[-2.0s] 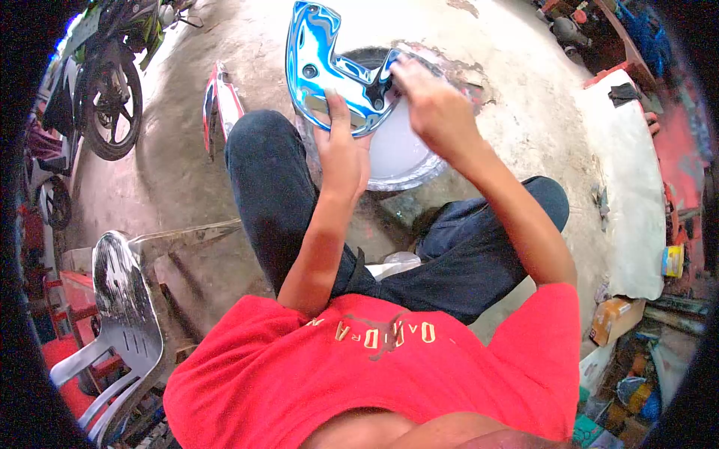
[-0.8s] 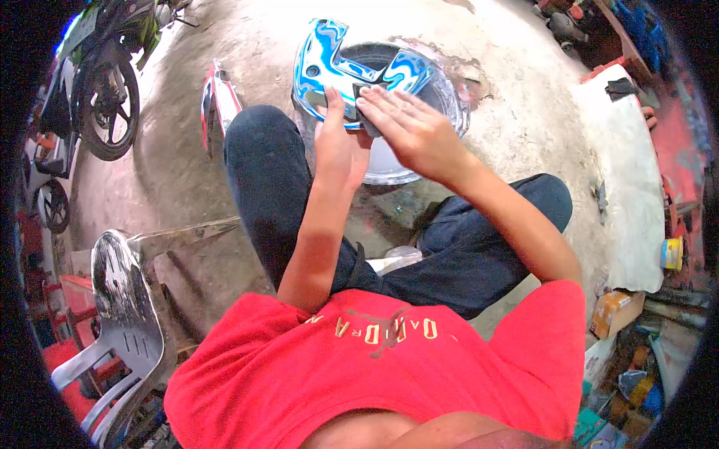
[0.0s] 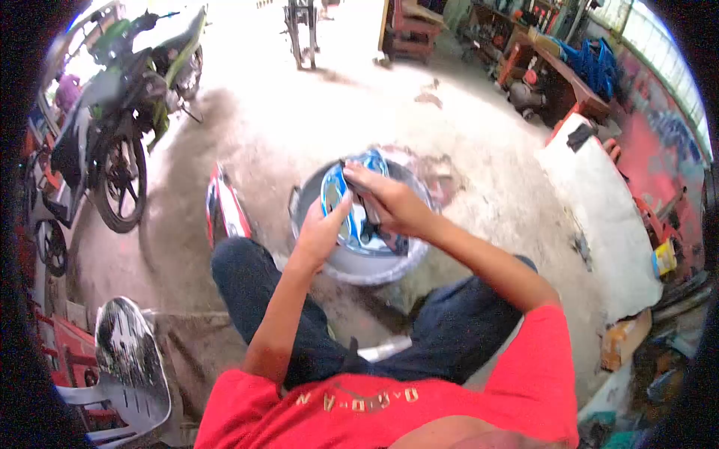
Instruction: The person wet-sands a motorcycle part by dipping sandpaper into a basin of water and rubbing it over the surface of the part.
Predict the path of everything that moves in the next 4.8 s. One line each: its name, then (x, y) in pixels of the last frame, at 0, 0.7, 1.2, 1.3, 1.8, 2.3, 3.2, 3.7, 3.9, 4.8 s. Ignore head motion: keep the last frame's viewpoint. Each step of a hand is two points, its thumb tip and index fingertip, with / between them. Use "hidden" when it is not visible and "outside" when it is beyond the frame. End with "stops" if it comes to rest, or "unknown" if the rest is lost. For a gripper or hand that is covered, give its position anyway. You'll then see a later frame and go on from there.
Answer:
blue and white U-shaped motorcycle part: (353, 213) (359, 206) (357, 207) (361, 206) (362, 202) (358, 201) (357, 207) (357, 202) (351, 204) (326, 186)
black piece of sandpaper: (351, 180) (380, 160) (356, 183) (385, 158) (360, 177) (359, 179) (355, 182) (385, 152) (345, 191) (346, 212)
left hand: (348, 189)/(353, 188) (347, 185)/(354, 199) (335, 189)/(354, 202) (337, 189)/(355, 204) (346, 191)/(356, 204) (345, 186)/(346, 195) (340, 183)/(347, 193) (337, 181)/(348, 186) (335, 179)/(345, 183) (300, 175)/(305, 170)
right hand: (372, 189)/(354, 168) (385, 176)/(377, 156) (374, 194)/(363, 171) (385, 181)/(377, 158) (380, 191)/(365, 169) (376, 192)/(363, 173) (374, 198)/(355, 177) (394, 165)/(384, 148) (372, 196)/(354, 176) (367, 216)/(345, 204)

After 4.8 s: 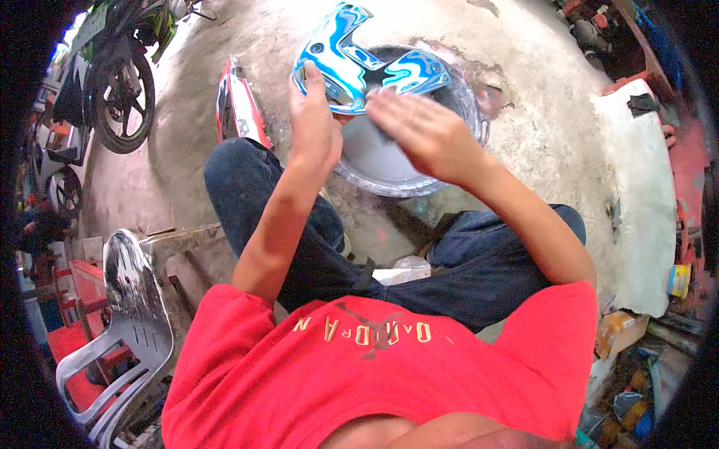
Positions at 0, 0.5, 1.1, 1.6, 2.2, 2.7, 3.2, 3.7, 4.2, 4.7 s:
blue and white U-shaped motorcycle part: (349, 77) (348, 70) (348, 87) (353, 87) (351, 72) (363, 50) (390, 44) (372, 48) (381, 57) (381, 54)
black piece of sandpaper: (375, 117) (430, 111) (395, 156) (398, 156) (427, 33) (390, 47) (438, 34) (394, 61) (410, 56) (434, 36)
left hand: (311, 63)/(320, 57) (306, 59)/(315, 52) (308, 64)/(313, 59) (312, 65)/(318, 60) (342, 64)/(342, 54) (361, 45)/(369, 39) (390, 40)/(391, 35) (376, 47)/(378, 40) (383, 52)/(386, 46) (376, 51)/(380, 40)
right hand: (405, 125)/(374, 105) (426, 102)/(428, 107) (393, 155)/(400, 152) (392, 153)/(396, 152) (428, 34)/(428, 30) (416, 69)/(397, 50) (456, 53)/(443, 38) (423, 79)/(404, 60) (429, 72)/(415, 54) (450, 61)/(438, 42)

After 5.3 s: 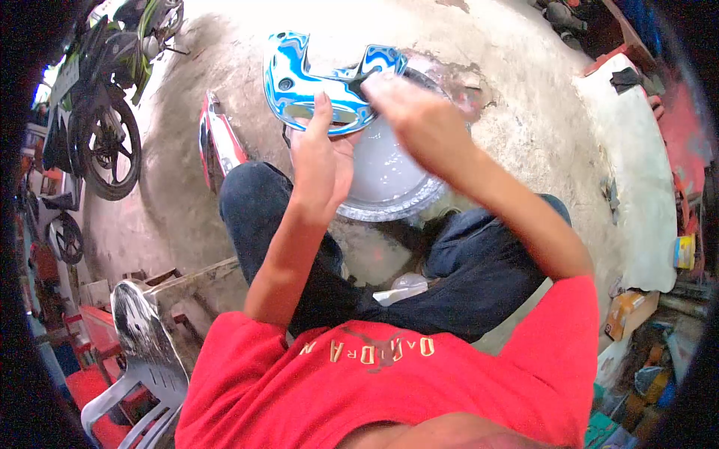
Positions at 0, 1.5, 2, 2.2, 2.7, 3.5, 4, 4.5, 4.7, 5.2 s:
blue and white U-shaped motorcycle part: (328, 91) (334, 88) (323, 84) (327, 87) (342, 90) (348, 87) (353, 85) (346, 85) (342, 84) (334, 83)
black piece of sandpaper: (359, 84) (387, 46) (356, 75) (346, 87) (393, 55) (427, 35) (442, 41) (406, 57) (358, 104) (350, 104)
left hand: (323, 90)/(328, 74) (325, 90)/(333, 73) (316, 89)/(325, 72) (321, 89)/(327, 72) (333, 95)/(342, 80) (332, 89)/(340, 75) (338, 86)/(343, 71) (333, 87)/(342, 74) (327, 88)/(338, 76) (322, 87)/(336, 73)
right hand: (390, 106)/(371, 82) (415, 79)/(400, 55) (394, 92)/(371, 68) (375, 108)/(354, 84) (408, 87)/(394, 68) (437, 49)/(432, 37) (447, 43)/(451, 31) (420, 85)/(399, 63) (390, 115)/(369, 92) (365, 158)/(363, 83)

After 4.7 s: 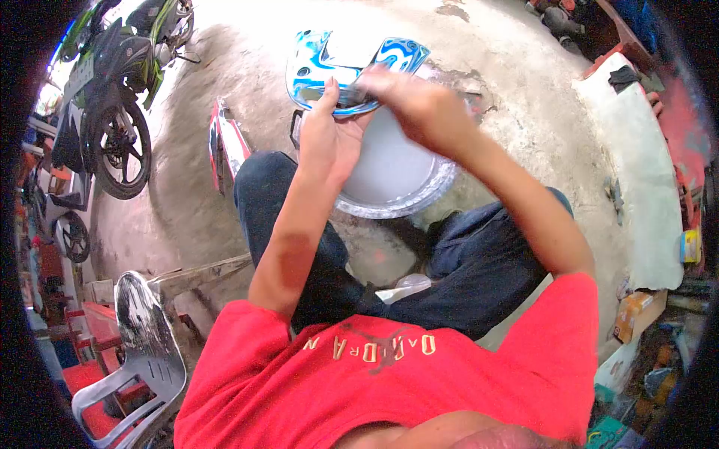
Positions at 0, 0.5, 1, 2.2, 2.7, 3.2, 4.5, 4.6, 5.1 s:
blue and white U-shaped motorcycle part: (343, 77) (335, 76) (336, 85) (354, 87) (361, 101) (350, 110) (338, 116) stops
black piece of sandpaper: (356, 92) (348, 92) (382, 59) (384, 80) (410, 71) (359, 125) (374, 97) (384, 79) (359, 134)
left hand: (328, 80)/(339, 71) (324, 79)/(337, 68) (317, 83)/(331, 71) (344, 85)/(351, 72) (330, 85)/(364, 77) (318, 107)/(351, 96) (320, 110)/(333, 103) (320, 112)/(331, 103) (318, 106)/(329, 96)
right hand: (385, 102)/(365, 81) (362, 140)/(360, 73) (383, 104)/(391, 58) (400, 96)/(391, 71) (417, 92)/(407, 63) (391, 132)/(369, 109) (398, 112)/(375, 89) (398, 111)/(377, 85) (388, 142)/(359, 120)

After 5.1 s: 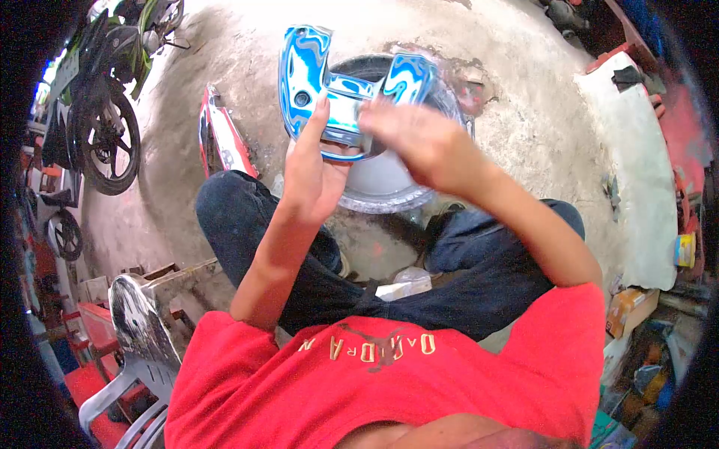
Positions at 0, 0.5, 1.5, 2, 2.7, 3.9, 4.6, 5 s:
blue and white U-shaped motorcycle part: (345, 110) (348, 115) (340, 114) (340, 115) (340, 114) (338, 114) (328, 117) (321, 107)
black piece of sandpaper: (368, 135) (371, 101) (349, 169) (407, 65) (370, 115) (413, 66) (435, 67) (417, 49)
left hand: (322, 101)/(333, 89) (324, 104)/(338, 91) (313, 102)/(323, 91) (315, 104)/(323, 90) (313, 101)/(323, 89) (311, 104)/(320, 90) (298, 101)/(312, 86) (287, 96)/(299, 77)
right hand: (399, 143)/(369, 119) (394, 123)/(370, 95) (393, 148)/(360, 129) (416, 98)/(396, 68) (394, 141)/(373, 109) (417, 103)/(396, 70) (434, 83)/(431, 55) (420, 88)/(416, 46)

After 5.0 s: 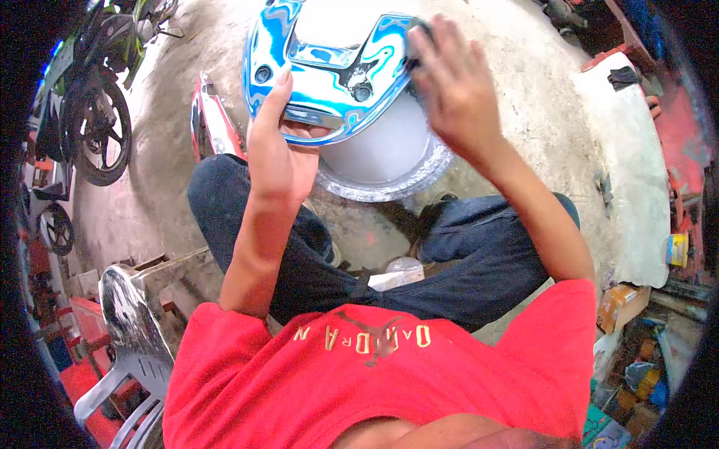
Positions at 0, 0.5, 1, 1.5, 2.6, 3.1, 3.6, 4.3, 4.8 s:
blue and white U-shaped motorcycle part: (318, 86) (332, 92) (336, 97) (339, 97) (332, 95) (328, 92) (329, 95) (334, 95) (339, 97)
black piece of sandpaper: (418, 33) (345, 150) (420, 41) (342, 152) (418, 48) (355, 136) (377, 84) (337, 131) (417, 42)
left hand: (284, 74)/(297, 56) (304, 84)/(311, 71) (309, 85)/(317, 72) (315, 84)/(321, 71) (306, 82)/(313, 71) (303, 84)/(308, 72) (305, 82)/(310, 69) (314, 87)/(321, 76) (313, 87)/(321, 76)
right hand: (419, 71)/(417, 30) (382, 135)/(353, 112) (409, 77)/(400, 44) (387, 139)/(355, 117) (423, 79)/(413, 44) (399, 130)/(364, 105) (406, 109)/(381, 77) (381, 155)/(349, 128) (427, 64)/(416, 36)

